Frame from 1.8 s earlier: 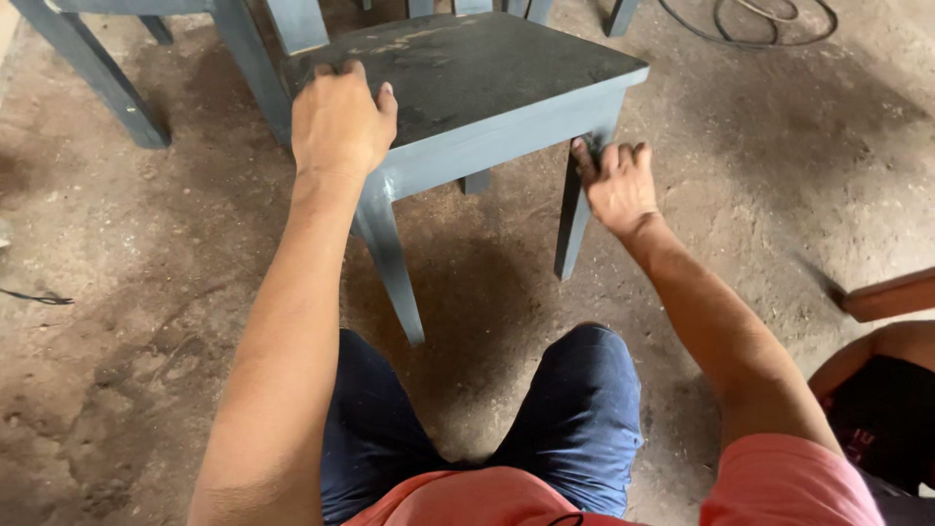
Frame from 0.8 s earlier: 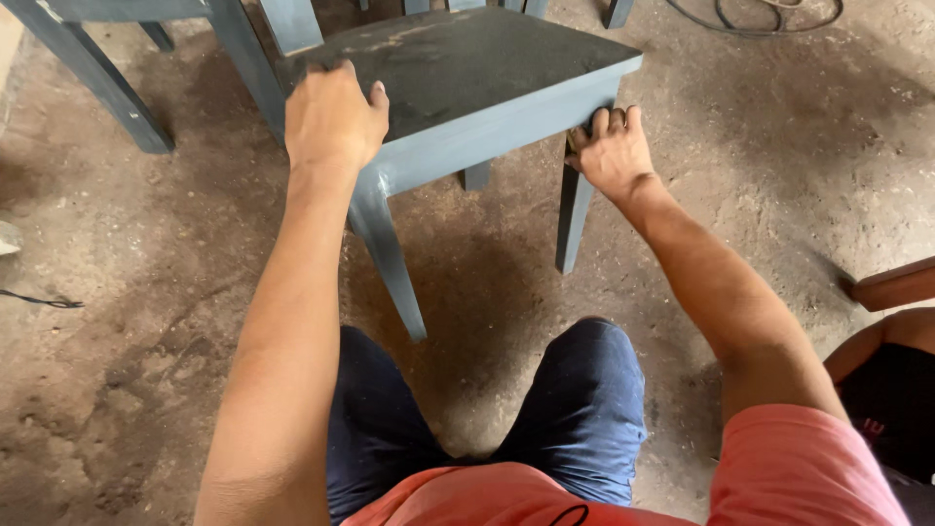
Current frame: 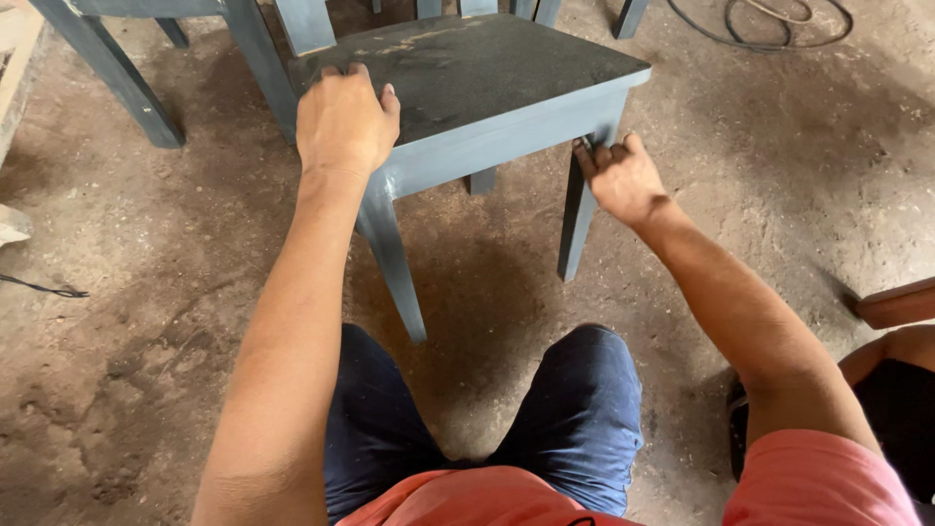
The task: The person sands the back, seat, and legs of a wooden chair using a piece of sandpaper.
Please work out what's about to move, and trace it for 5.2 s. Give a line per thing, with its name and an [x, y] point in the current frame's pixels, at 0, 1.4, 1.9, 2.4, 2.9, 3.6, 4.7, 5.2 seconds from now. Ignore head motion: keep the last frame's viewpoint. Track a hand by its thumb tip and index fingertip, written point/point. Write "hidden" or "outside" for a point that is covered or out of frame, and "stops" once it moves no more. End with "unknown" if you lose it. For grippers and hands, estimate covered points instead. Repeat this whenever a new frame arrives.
gray-blue wooden chair: [456, 79] [468, 85] [473, 89] [488, 80] [490, 172] [471, 198] [483, 206] [483, 206]
folded piece of sandpaper: [593, 148] [578, 223] [594, 157] [567, 137] [609, 191] [586, 210] [511, 323] [500, 351]
left hand: [386, 91]/[355, 92] [367, 102]/[356, 83] [373, 106]/[358, 88] [452, 154]/[425, 101] [485, 319]/[477, 248] [396, 285]/[351, 260] [495, 384]/[471, 334] [489, 368]/[483, 355]
right hand: [595, 173]/[580, 136] [599, 247]/[568, 213] [576, 187]/[574, 155] [558, 140]/[557, 121] [595, 185]/[596, 170] [575, 213]/[576, 198] [523, 313]/[534, 313] [509, 370]/[510, 332]

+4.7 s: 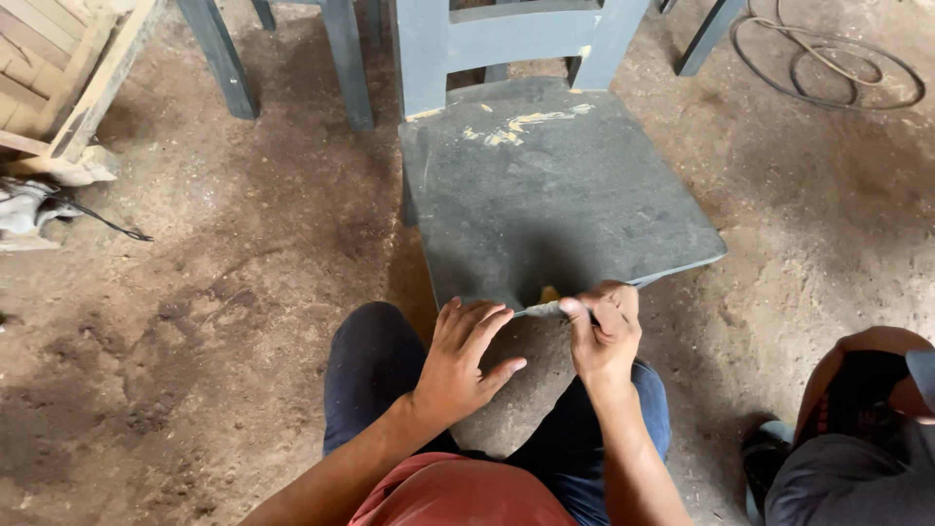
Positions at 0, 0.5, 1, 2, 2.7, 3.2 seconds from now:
gray-blue wooden chair: [544, 190] [544, 190] [530, 181] [437, 160] [468, 209] [560, 231]
folded piece of sandpaper: [548, 307] [534, 330] [681, 187] [615, 184] [699, 62] [876, 267]
left hand: [525, 360]/[511, 309] [521, 345]/[517, 333] [477, 282]/[457, 252] [247, 152]/[239, 158] [399, 290]/[395, 294] [433, 297]/[415, 297]
right hand: [560, 299]/[571, 300] [542, 348]/[546, 314] [682, 195]/[697, 207] [617, 195]/[606, 214] [656, 39]/[688, 37] [837, 200]/[889, 208]

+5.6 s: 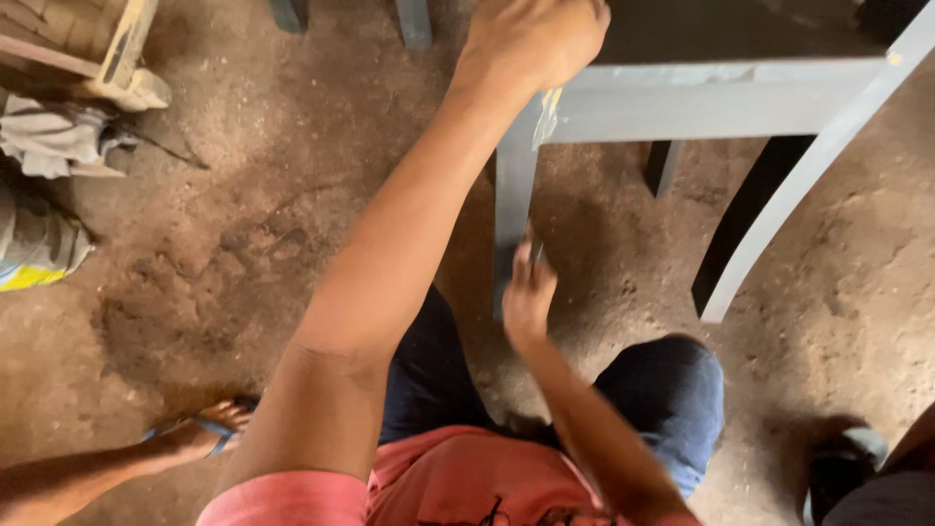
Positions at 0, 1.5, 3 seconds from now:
gray-blue wooden chair: [709, 66] [695, 43] [705, 50]
folded piece of sandpaper: [535, 254] [822, 164] [915, 108]
left hand: [602, 1]/[582, 11] outside [597, 40]/outside
right hand: [524, 235]/[525, 213] [799, 208]/[813, 178] [897, 108]/[908, 105]

